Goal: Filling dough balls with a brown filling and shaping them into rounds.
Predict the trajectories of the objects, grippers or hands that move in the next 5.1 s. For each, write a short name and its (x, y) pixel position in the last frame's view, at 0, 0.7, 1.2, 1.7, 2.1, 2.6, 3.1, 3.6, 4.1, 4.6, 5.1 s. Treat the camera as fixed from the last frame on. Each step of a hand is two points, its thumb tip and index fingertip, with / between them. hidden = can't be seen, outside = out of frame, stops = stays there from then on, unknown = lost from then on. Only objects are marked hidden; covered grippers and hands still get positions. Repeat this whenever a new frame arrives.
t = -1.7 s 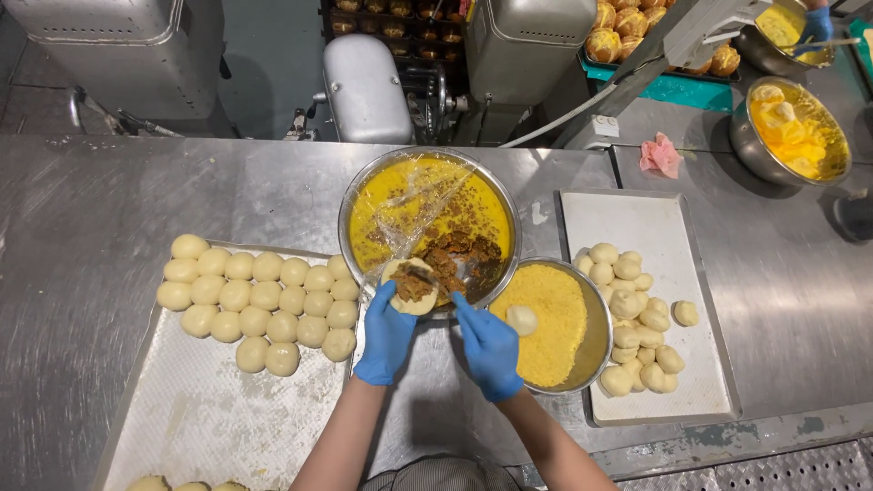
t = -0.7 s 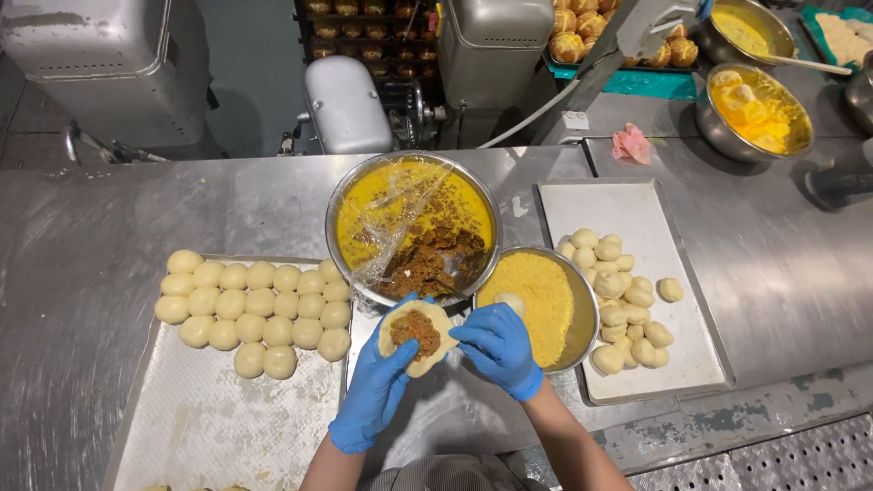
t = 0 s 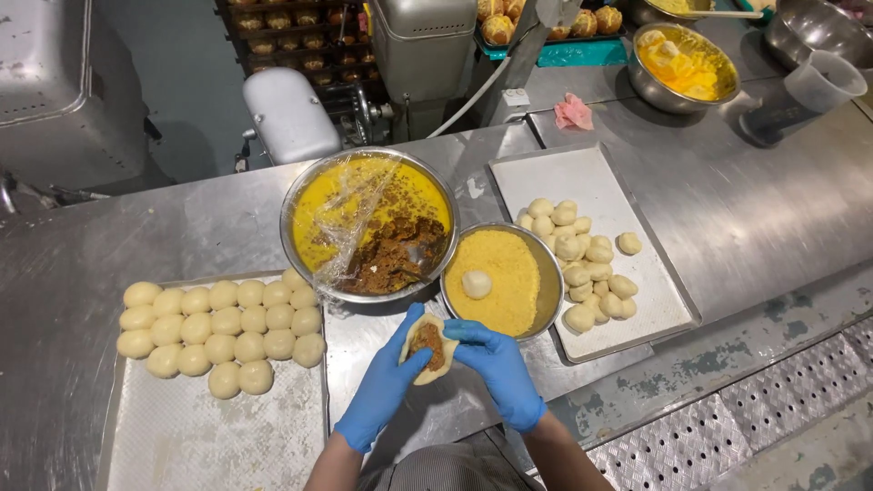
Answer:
pale dough ball with brown filling: (428, 348) (432, 371) (439, 373) (445, 357) (456, 344) (454, 358) (455, 354) (460, 350) (447, 371) (438, 370) (427, 379)
left hand: (428, 353)/(420, 308) (430, 371)/(433, 327) (437, 382)/(438, 338) (444, 361)/(440, 331) (445, 351)/(441, 344) (445, 354)/(449, 344) (447, 356)/(452, 337) (453, 360)/(452, 326) (439, 335)/(463, 340) (428, 333)/(452, 339) (428, 327)/(447, 347)
right hand: (457, 351)/(447, 332) (455, 367)/(450, 357) (448, 374)/(437, 363) (458, 363)/(451, 351) (470, 347)/(472, 323) (461, 365)/(452, 352) (466, 358)/(466, 345) (461, 364)/(466, 344) (453, 365)/(448, 347) (450, 364)/(444, 347) (441, 379)/(427, 357)

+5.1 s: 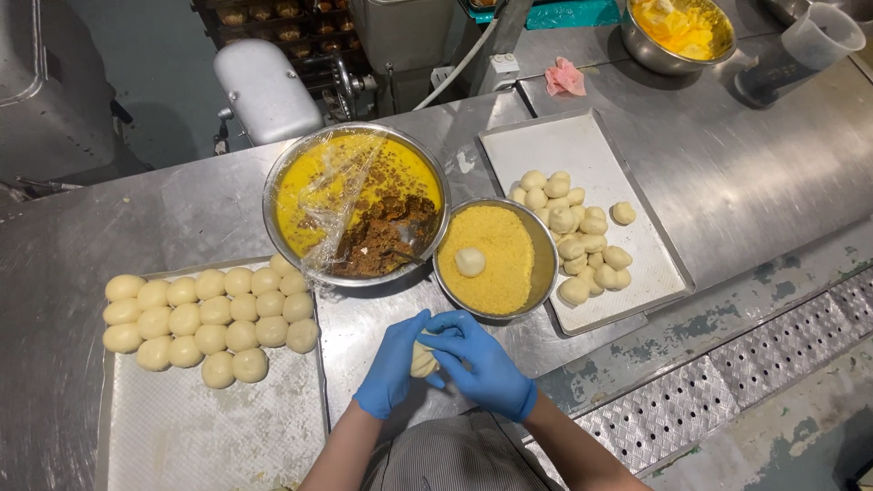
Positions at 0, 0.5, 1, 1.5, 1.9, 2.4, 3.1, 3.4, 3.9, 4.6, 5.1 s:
pale dough ball with brown filling: (423, 359) (419, 340) (422, 319) (416, 312) (417, 320) (429, 334) (511, 282) (506, 281) (498, 280) (488, 278) (489, 277)
pale dough ball: (218, 370) (218, 370) (218, 370) (218, 370) (218, 370) (218, 370) (218, 370) (218, 370) (218, 370) (217, 365) (182, 388)
left hand: (422, 306)/(442, 325) (410, 307)/(433, 321) (405, 301)/(427, 298) (391, 302)/(407, 284) (402, 301)/(418, 283) (410, 312)/(433, 300) (387, 315)/(365, 292) (369, 336)/(350, 316) (369, 351)/(367, 339) (207, 357)/(198, 361) (200, 381)/(184, 386)
right hand: (437, 358)/(422, 337) (428, 353)/(414, 332) (428, 340)/(419, 307) (434, 358)/(436, 304) (458, 349)/(453, 335) (456, 365)/(451, 350) (507, 284)/(509, 268) (489, 296)/(482, 271) (465, 275)/(466, 244) (475, 279)/(491, 255) (453, 299)/(458, 274)

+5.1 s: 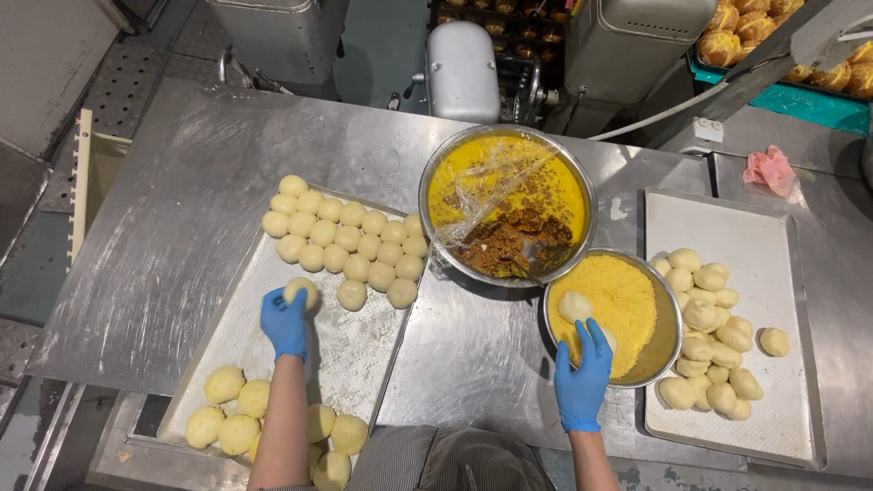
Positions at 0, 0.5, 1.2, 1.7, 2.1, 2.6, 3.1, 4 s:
pale dough ball: (300, 293) (483, 340) (530, 381) (523, 387) (528, 375) (527, 360) (534, 363) (537, 363)
left hand: (312, 293)/(299, 291) (476, 348)/(479, 319) (525, 380)/(522, 355) (503, 350)/(510, 331) (517, 357)/(518, 346) (514, 347)/(514, 339) (526, 348)/(525, 339) (528, 348)/(526, 337)
right hand: (561, 343)/(578, 323) (481, 351)/(489, 329) (527, 359)/(522, 357) (528, 360)/(524, 369) (541, 358)/(538, 361) (543, 354)/(540, 344) (550, 355)/(541, 345) (557, 355)/(539, 355)

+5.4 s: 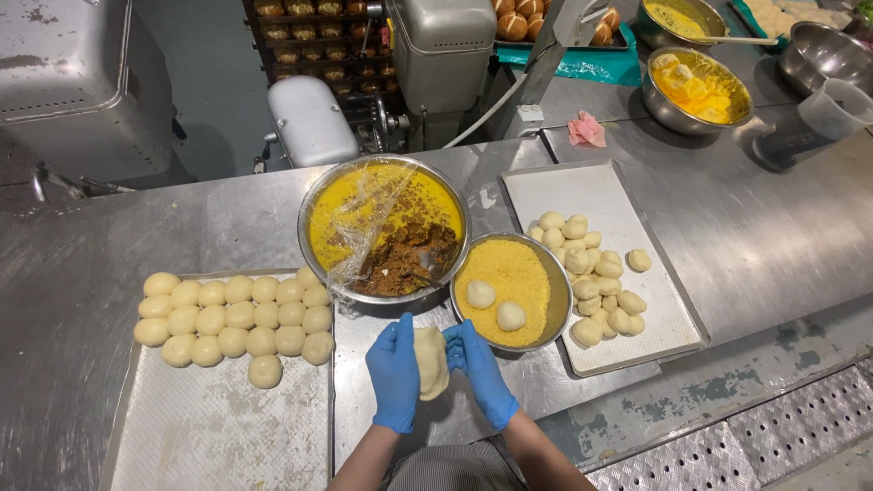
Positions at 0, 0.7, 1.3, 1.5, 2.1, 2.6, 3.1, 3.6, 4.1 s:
pale dough ball: (428, 361) (435, 358) (441, 355) (445, 360) (424, 337) (444, 348) (446, 349) (434, 332) (442, 339)
left hand: (413, 325)/(421, 344) (415, 317)/(411, 339) (416, 321)/(425, 340) (430, 323)/(438, 343) (409, 319)/(435, 319) (430, 329)/(438, 324) (450, 345)/(444, 328) (429, 332)/(428, 321) (442, 338)/(440, 323)
right hand: (468, 326)/(442, 340) (453, 333)/(445, 346) (464, 326)/(452, 326) (450, 327)/(444, 338) (417, 367)/(422, 343) (456, 320)/(455, 315) (462, 316)/(463, 315) (448, 326)/(450, 331) (468, 319)/(455, 321)

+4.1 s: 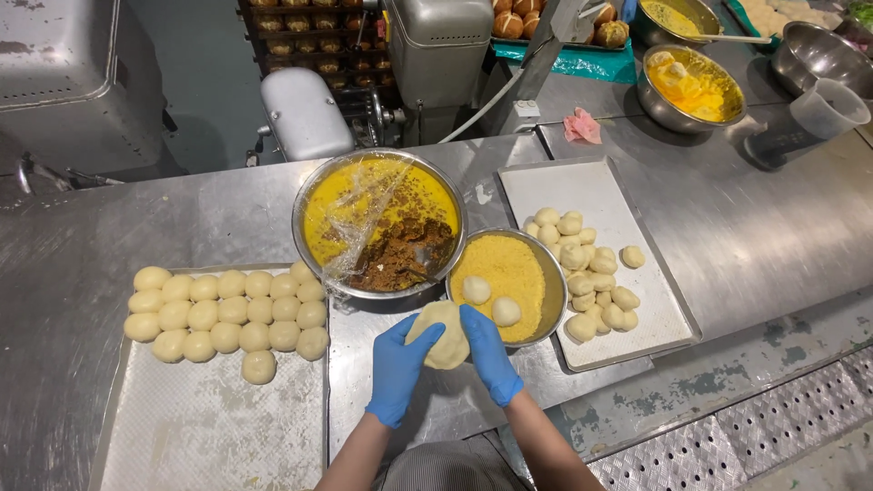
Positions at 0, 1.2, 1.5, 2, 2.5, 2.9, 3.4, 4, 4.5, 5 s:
pale dough ball: (441, 334) (426, 323) (422, 323) (436, 334) (418, 348) (396, 330) (354, 327) (349, 320) (340, 328) (335, 326)
left hand: (441, 333)/(439, 318) (422, 318)/(420, 308) (404, 315)/(403, 303) (432, 323)/(430, 304) (409, 324)/(396, 335) (397, 341)/(405, 327) (342, 332)/(350, 317) (333, 323)/(343, 306) (315, 329)/(329, 313) (311, 327)/(330, 312)
right hand: (466, 314)/(453, 316) (456, 314)/(443, 322) (455, 331)/(442, 350) (447, 317)/(432, 310) (427, 335)/(431, 335) (409, 300)/(413, 286) (427, 260)/(427, 261) (450, 266)/(455, 269) (410, 283)/(409, 278) (403, 279)/(405, 279)

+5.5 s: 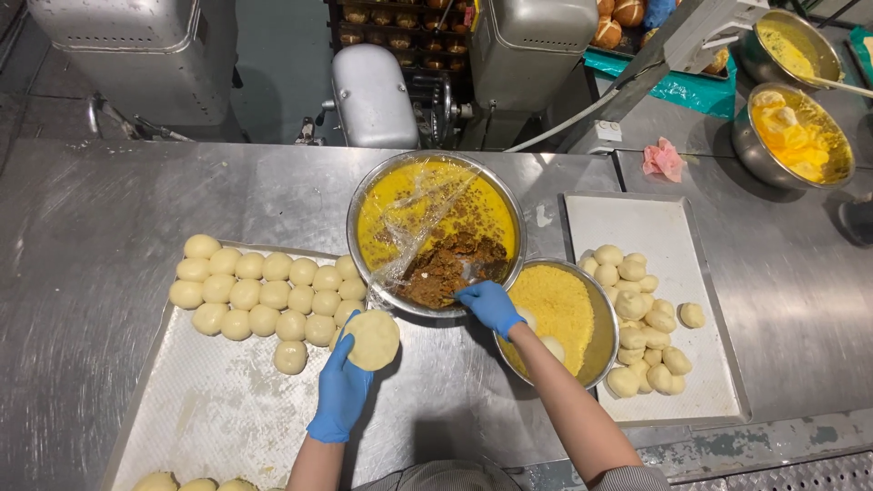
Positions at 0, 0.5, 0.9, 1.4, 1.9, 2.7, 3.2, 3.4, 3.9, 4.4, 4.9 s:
pale dough ball: (371, 340) (431, 288) (433, 282) (417, 295) (403, 304) (446, 362) (462, 379) (466, 383) (468, 394) (464, 408) (471, 398)
metal spoon: (469, 274) (468, 277) (455, 283) (446, 294) (469, 277) (480, 290) stops
left hand: (346, 338)/(359, 317) (409, 276)/(431, 267) (407, 277)/(427, 262) (393, 286)/(415, 272) (392, 298)/(398, 279) (437, 359)/(443, 324) (468, 387)/(460, 343) (466, 378)/(460, 341) (468, 389)/(471, 346) (457, 395)/(457, 355) (459, 386)/(473, 374)
right hand: (462, 297)/(457, 295) (482, 299)/(480, 281) (472, 326)/(469, 299) (471, 334)/(469, 312) (477, 304)/(473, 287) (477, 369)/(481, 348) (493, 385)/(487, 370) (494, 386)/(494, 360) (490, 395)/(488, 366) (483, 407)/(479, 388) (494, 406)/(495, 372)

